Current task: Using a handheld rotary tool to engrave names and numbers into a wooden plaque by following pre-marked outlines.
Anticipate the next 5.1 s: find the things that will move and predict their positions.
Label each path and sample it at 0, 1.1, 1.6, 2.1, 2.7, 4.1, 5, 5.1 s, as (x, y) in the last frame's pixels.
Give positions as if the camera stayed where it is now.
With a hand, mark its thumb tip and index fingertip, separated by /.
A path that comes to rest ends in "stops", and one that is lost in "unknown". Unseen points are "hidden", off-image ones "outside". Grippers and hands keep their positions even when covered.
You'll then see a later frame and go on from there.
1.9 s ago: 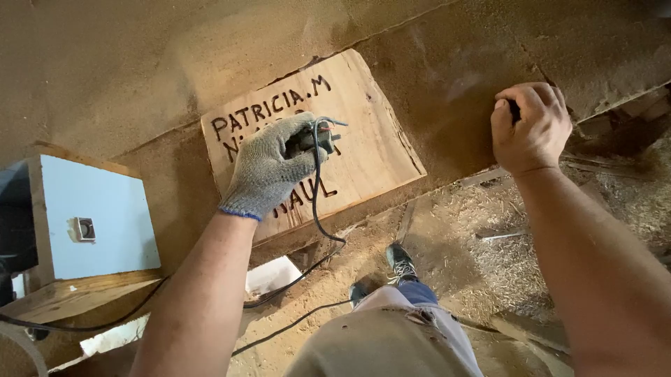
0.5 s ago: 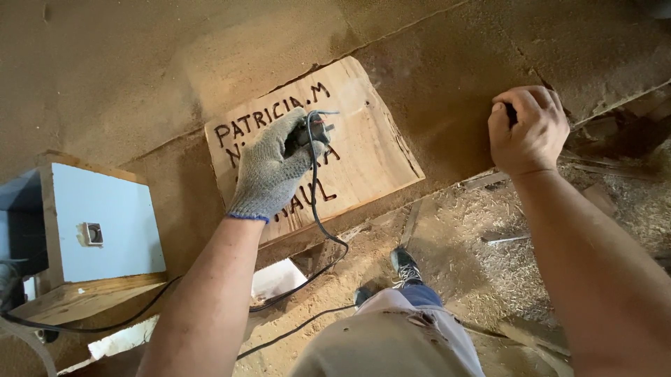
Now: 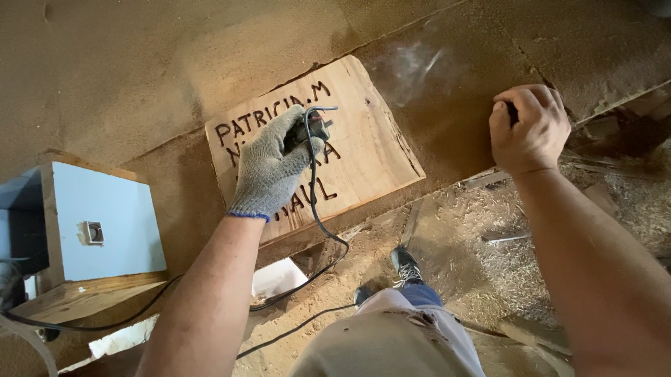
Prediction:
dark corded engraving tool: (310, 128) (322, 142) (313, 136) (306, 131) (293, 152) (295, 147) (291, 139) (290, 139)
left hand: (320, 140)/(314, 112) (331, 155)/(319, 121) (326, 146)/(322, 129) (318, 139)/(310, 111) (302, 160)/(297, 130) (305, 158)/(289, 125) (305, 148)/(301, 125) (304, 146)/(302, 125)

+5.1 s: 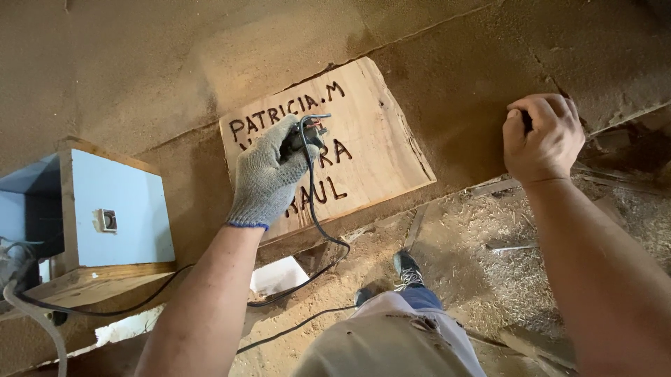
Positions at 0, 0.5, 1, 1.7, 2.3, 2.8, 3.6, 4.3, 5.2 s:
dark corded engraving tool: (304, 137) (308, 138) (312, 142) (309, 144) (307, 139) (306, 139) (310, 149) (310, 152) (313, 156)
left hand: (317, 145)/(316, 124) (322, 146)/(320, 122) (321, 153)/(310, 120) (317, 154)/(305, 121) (319, 151)/(309, 121) (315, 149)/(305, 122) (321, 160)/(314, 130) (320, 160)/(316, 132) (320, 166)/(313, 132)

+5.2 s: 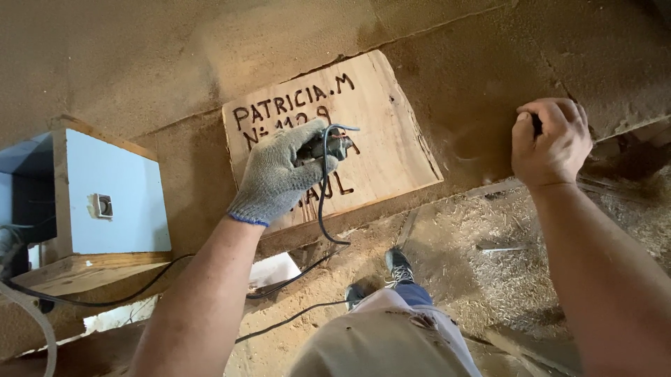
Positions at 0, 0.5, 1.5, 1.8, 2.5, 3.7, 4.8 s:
dark corded engraving tool: (325, 148) (317, 139) (316, 142) (314, 138) (315, 131) (302, 135) (306, 144)
left hand: (333, 159)/(324, 123) (326, 154)/(318, 116) (329, 155)/(318, 120) (327, 150)/(318, 120) (331, 142)/(321, 114) (316, 149)/(307, 112) (316, 156)/(305, 121)

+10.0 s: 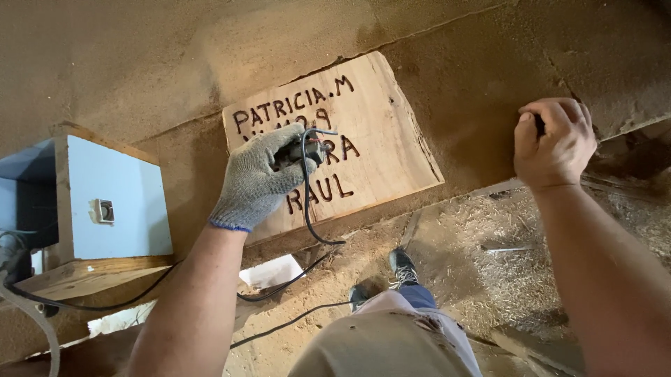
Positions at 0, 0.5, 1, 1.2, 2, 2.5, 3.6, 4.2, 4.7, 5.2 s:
dark corded engraving tool: (302, 151) (305, 147) (271, 146) (271, 147) (284, 146) (283, 145) (292, 155) (294, 159) (301, 162) (292, 161)
left hand: (314, 163)/(303, 128) (314, 161)/(304, 124) (283, 158)/(270, 122) (279, 160)/(267, 119) (294, 160)/(280, 121) (296, 159)/(283, 121) (306, 166)/(302, 137) (299, 170)/(290, 135) (308, 179)/(299, 136) (303, 177)/(294, 135)

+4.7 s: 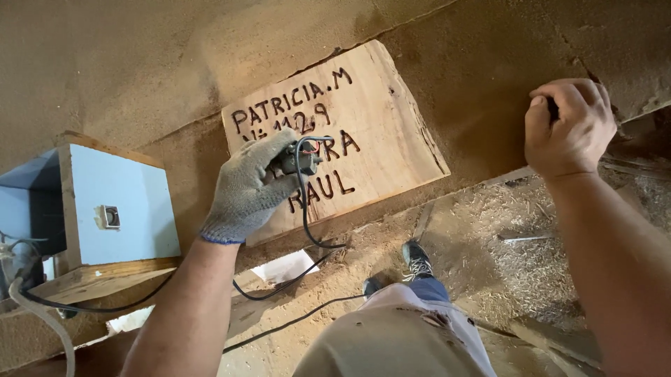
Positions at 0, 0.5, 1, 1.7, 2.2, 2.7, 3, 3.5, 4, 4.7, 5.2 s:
dark corded engraving tool: (297, 160) (288, 161) (284, 156) (283, 147) (285, 145) (283, 147) (280, 150) (286, 152) (285, 153) (252, 154) (262, 149)
left hand: (304, 177)/(293, 134) (298, 176)/(289, 133) (297, 169)/(289, 134) (299, 157)/(286, 125) (301, 161)/(285, 120) (301, 160)/(289, 126) (300, 162)/(284, 126) (303, 163)/(298, 135) (303, 165)/(296, 134) (264, 167)/(262, 130) (275, 159)/(277, 147)

